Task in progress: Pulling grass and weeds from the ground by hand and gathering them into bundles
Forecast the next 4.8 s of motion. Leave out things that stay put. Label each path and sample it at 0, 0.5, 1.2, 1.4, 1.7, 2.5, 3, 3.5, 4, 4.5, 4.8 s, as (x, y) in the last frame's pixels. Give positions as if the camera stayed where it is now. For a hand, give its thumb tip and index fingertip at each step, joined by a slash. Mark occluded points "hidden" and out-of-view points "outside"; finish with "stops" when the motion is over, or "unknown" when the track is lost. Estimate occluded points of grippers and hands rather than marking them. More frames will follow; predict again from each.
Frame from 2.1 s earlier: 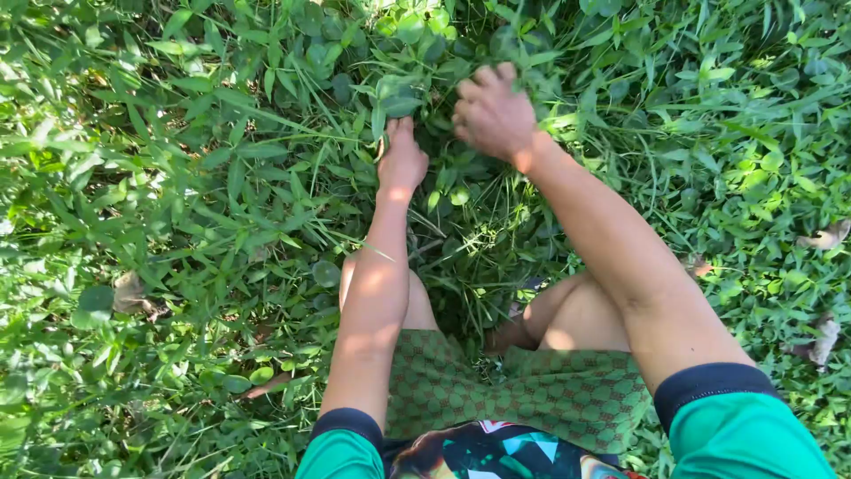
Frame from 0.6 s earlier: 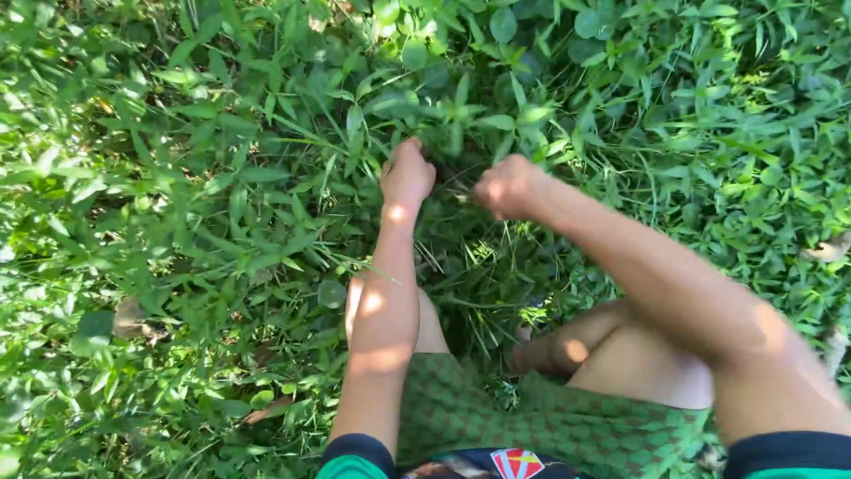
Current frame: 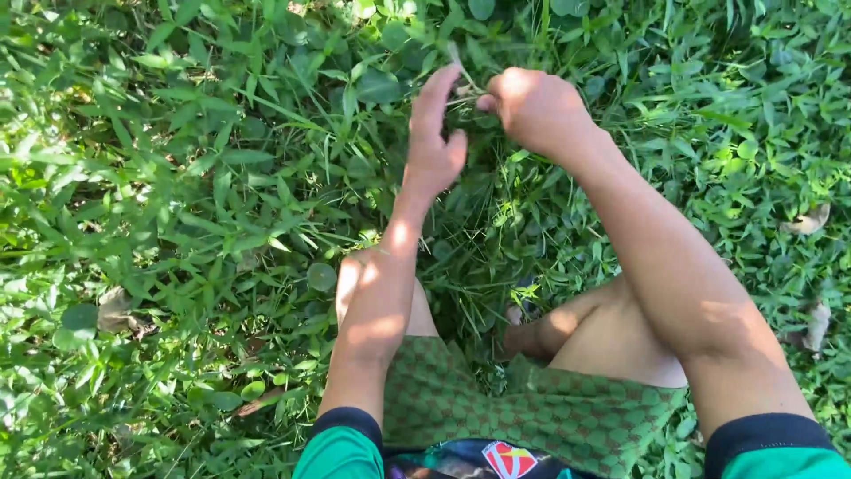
bundle of green grass and weeds: (468, 82) (412, 77) (250, 69) (335, 55) (435, 82) (327, 65) (415, 96) (407, 101) (406, 87) (437, 70) (324, 63)
left hand: (457, 128)/(456, 70) (417, 102)/(414, 94) (237, 94)/(260, 111) (348, 82)/(356, 95) (435, 115)/(432, 118) (331, 88)/(343, 98) (405, 126)/(400, 128) (394, 127)/(391, 134) (396, 112)/(391, 120) (434, 95)/(435, 102) (325, 88)/(337, 92)
right hand: (484, 103)/(498, 103) (426, 103)/(434, 73) (430, 149)/(391, 122) (469, 144)/(471, 142) (505, 115)/(511, 117) (440, 185)/(440, 186) (424, 111)/(405, 105) (440, 169)/(446, 165) (500, 194)/(508, 195) (591, 80)/(581, 76) (448, 149)/(455, 142)

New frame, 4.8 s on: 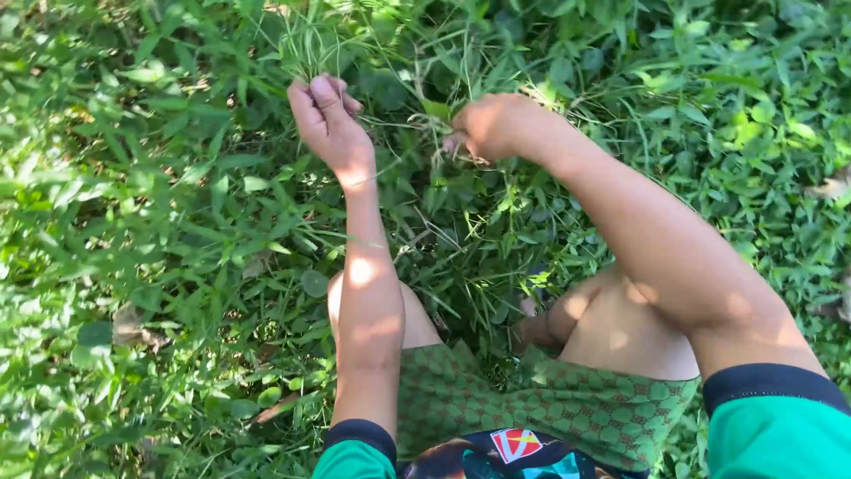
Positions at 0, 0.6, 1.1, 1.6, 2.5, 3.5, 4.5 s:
bundle of green grass and weeds: (314, 53) (405, 65) (222, 83) (352, 83) (364, 60) (392, 51) (300, 73)
left hand: (317, 80)/(330, 84) (388, 86)/(414, 75) (246, 114)/(231, 107) (366, 126)/(348, 121) (381, 117)/(367, 108) (412, 79)/(394, 69) (325, 102)/(315, 106)
right hand: (451, 134)/(458, 127) (416, 93)/(428, 37) (447, 100)/(441, 102) (393, 153)/(380, 134) (472, 150)/(474, 146) (518, 11)/(509, 25) (398, 172)/(392, 168)

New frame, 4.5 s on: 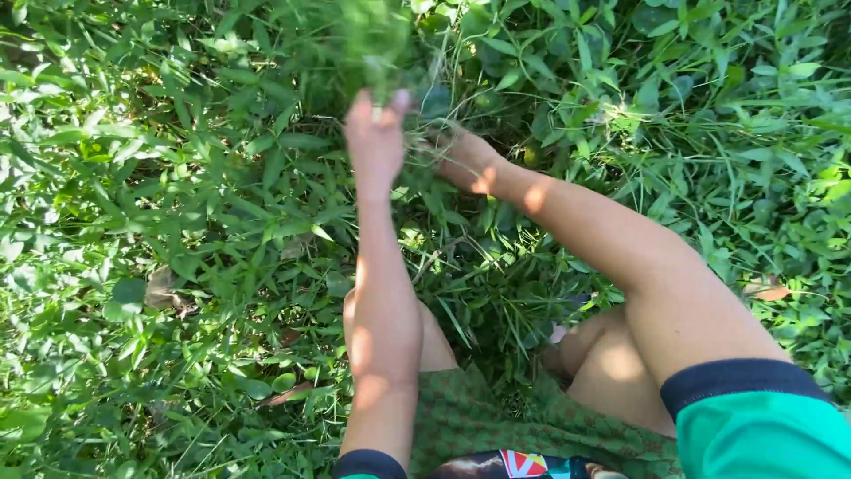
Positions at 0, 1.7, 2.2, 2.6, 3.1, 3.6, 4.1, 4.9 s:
bundle of green grass and weeds: (379, 60) (443, 67) (521, 42) (443, 51) (308, 63) (450, 87) (462, 92) (470, 227)
left hand: (399, 92)/(386, 96) (448, 97)/(438, 83) (525, 83)/(506, 44) (470, 96)/(444, 49) (341, 88)/(311, 77) (451, 130)/(444, 111) (458, 127)/(454, 106) (489, 276)/(468, 263)
right hand: (453, 175)/(447, 170) (484, 112)/(481, 111) (615, 55)/(620, 41) (452, 92)/(452, 84) (498, 168)/(472, 147) (527, 164)/(532, 164) (483, 170)/(489, 171) (712, 182)/(714, 190)

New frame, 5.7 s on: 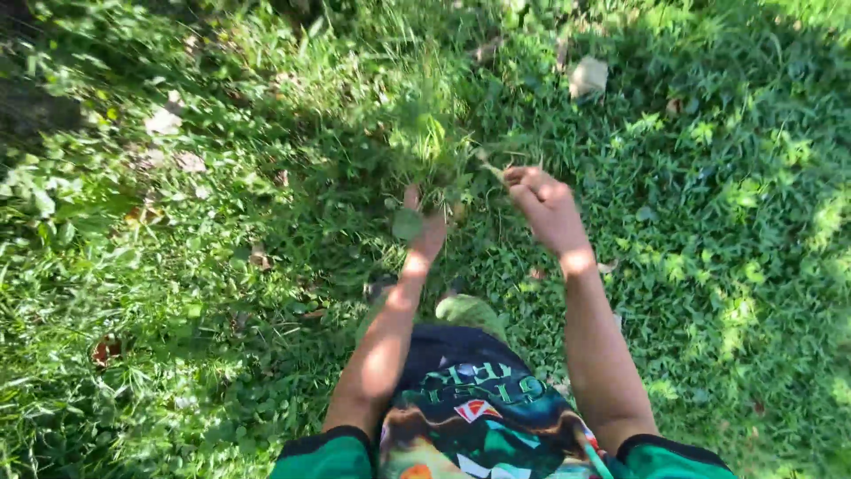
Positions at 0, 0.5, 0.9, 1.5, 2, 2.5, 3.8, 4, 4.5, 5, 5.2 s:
bundle of green grass and weeds: (425, 162) (422, 179) (451, 151) (357, 136) (224, 161) (386, 133) (393, 150) (388, 150) (386, 148) (433, 166) (426, 177)
left hand: (440, 207)/(420, 181) (434, 189)/(439, 191) (427, 198)/(424, 166) (367, 170)/(359, 159) (256, 182)/(261, 175) (390, 173)/(393, 150) (402, 164)/(415, 160) (393, 164)/(401, 169) (405, 200)/(405, 180) (444, 209)/(443, 183) (437, 206)/(436, 185)
right hand: (516, 190)/(510, 191) (430, 236)/(429, 223) (476, 194)/(508, 149) (433, 173)/(432, 170) (532, 109)/(525, 113) (442, 108)/(434, 106) (425, 205)/(421, 194) (413, 218)/(404, 211) (446, 190)/(442, 184) (462, 185)/(463, 181) (442, 193)/(449, 190)

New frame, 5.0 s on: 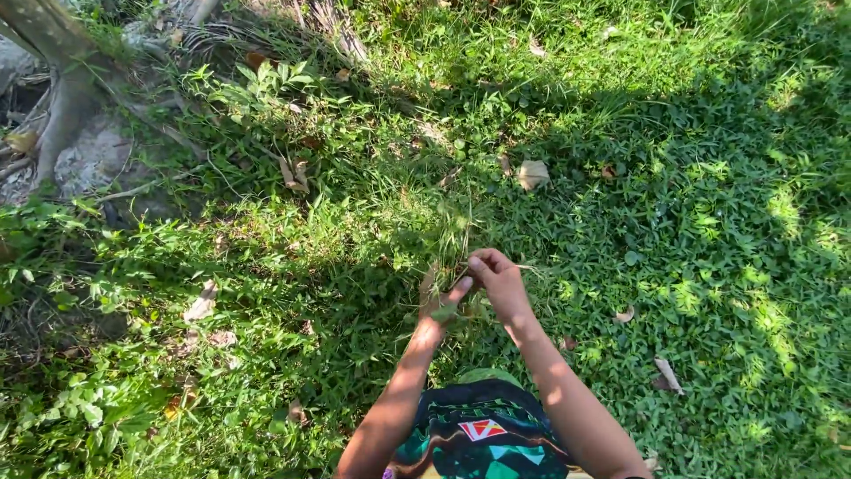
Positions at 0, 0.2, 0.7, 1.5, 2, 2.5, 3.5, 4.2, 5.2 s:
bundle of green grass and weeds: (449, 253) (447, 262) (420, 255) (412, 267) (473, 323) (534, 370) (599, 422) (441, 267) hidden
left hand: (469, 281)/(461, 264) (462, 282)/(456, 269) (435, 272)/(435, 267) (424, 298)/(417, 276) (455, 352)/(459, 320) (510, 375)/(528, 365) (562, 419)/(560, 410) (414, 283)/(419, 271) (359, 305)/(366, 302)
right hand: (476, 259)/(475, 257) (464, 267)/(469, 264) (453, 287)/(454, 284) (458, 278)/(457, 275) (473, 341)/(477, 340) (549, 394)/(558, 369) (653, 428)/(646, 420) (505, 293)/(505, 290) (363, 291)/(366, 288)

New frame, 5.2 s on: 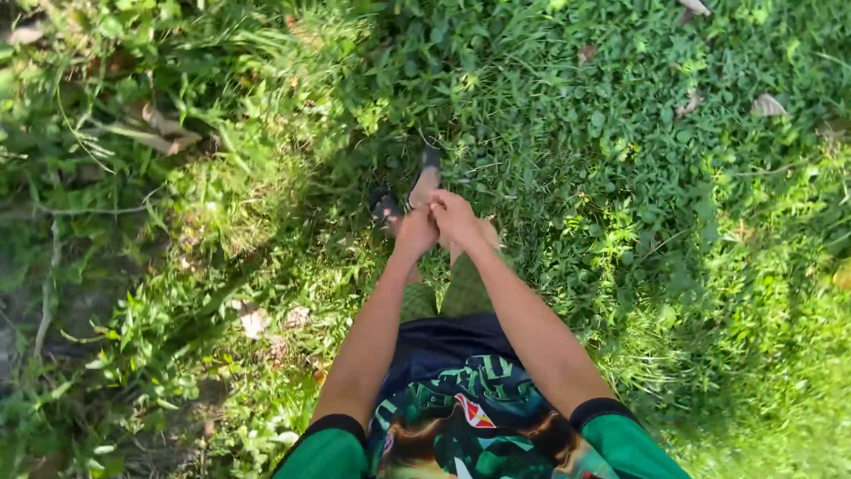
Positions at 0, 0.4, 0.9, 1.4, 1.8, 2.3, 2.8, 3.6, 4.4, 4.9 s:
left hand: (434, 216)/(433, 206) (445, 177)/(448, 159) (448, 144)/(457, 127) (426, 105)/(434, 98) (415, 120)/(422, 101) (423, 129)/(422, 117) (453, 134)/(453, 123) (428, 121)/(431, 109) (429, 140)/(434, 128) (433, 136)/(432, 127)
right hand: (432, 204)/(428, 197) (472, 166)/(469, 153) (468, 143)/(464, 137) (460, 127)/(459, 126) (436, 113)/(430, 86) (445, 103)/(448, 100) (516, 104)/(520, 112) (430, 148)/(426, 137) (446, 110)/(435, 96) (446, 104)/(448, 102)

